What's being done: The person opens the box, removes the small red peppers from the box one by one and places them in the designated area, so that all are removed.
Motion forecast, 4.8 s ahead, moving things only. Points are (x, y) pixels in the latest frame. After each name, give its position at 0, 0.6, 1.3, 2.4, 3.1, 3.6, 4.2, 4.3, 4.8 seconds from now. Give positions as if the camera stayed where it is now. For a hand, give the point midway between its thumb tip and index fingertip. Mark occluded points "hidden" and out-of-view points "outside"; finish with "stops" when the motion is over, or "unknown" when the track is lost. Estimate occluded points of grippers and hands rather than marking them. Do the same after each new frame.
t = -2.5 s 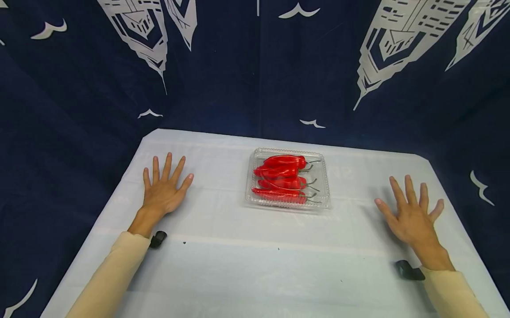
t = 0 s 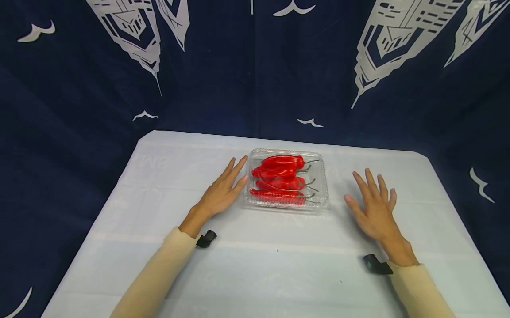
left hand: (253, 167) (259, 170) stops
right hand: (355, 184) (346, 184) (337, 184) (330, 191) (329, 194) (328, 199) (328, 202) (328, 202) (328, 207)

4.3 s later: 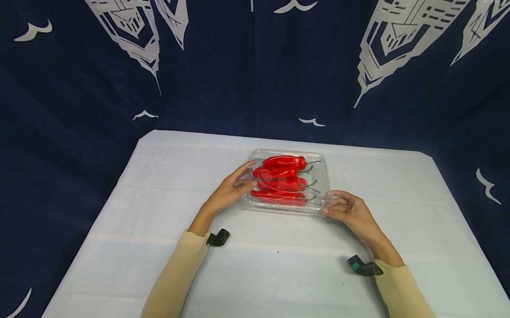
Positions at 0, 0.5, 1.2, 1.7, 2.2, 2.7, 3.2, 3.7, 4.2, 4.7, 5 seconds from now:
right hand: (330, 204) (330, 208) (330, 210) (331, 212) (331, 212) (332, 213) (332, 212) (336, 205) (332, 194) stops

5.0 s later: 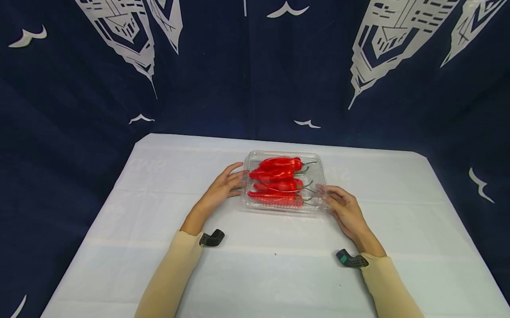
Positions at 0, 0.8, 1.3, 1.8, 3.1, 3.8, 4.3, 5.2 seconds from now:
left hand: (249, 170) (247, 175) (248, 175) (251, 180) (252, 191) (254, 195) (257, 194) (257, 199)

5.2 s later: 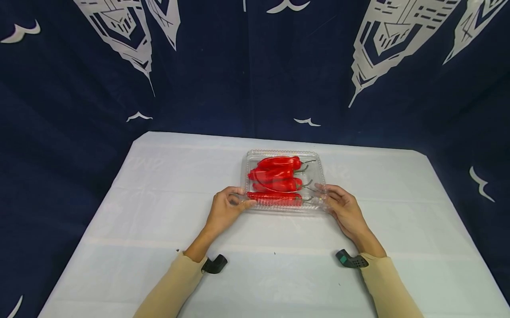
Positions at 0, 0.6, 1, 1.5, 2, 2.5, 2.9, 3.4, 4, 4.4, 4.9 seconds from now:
left hand: (256, 198) (256, 203) (255, 204) (256, 204) (257, 202) (255, 201) (255, 200) (252, 182) (247, 167) (250, 170) (251, 175)

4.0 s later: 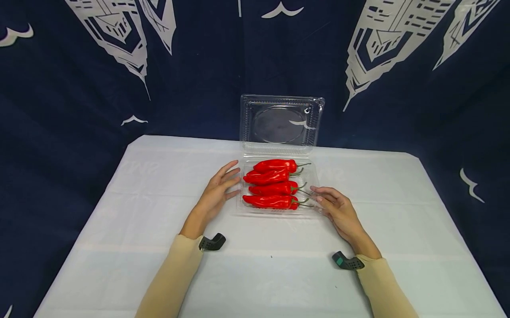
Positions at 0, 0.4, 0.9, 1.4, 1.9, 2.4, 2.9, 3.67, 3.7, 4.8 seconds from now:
right hand: (321, 195) (321, 195) (323, 193) (330, 179) (324, 168) (306, 164) (289, 170) (268, 177) (267, 177) (269, 181)

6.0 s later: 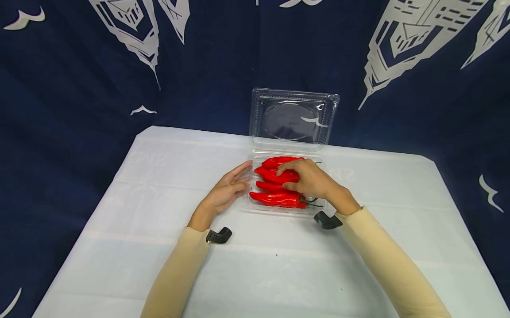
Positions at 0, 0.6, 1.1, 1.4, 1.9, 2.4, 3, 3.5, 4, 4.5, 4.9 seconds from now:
small red pepper: (279, 177) (295, 166) (321, 163) (336, 163) (353, 164) (359, 168) (356, 175) stops
right hand: (286, 182) (301, 171) (323, 166) (337, 167) (355, 167) (362, 171) (360, 178) stops

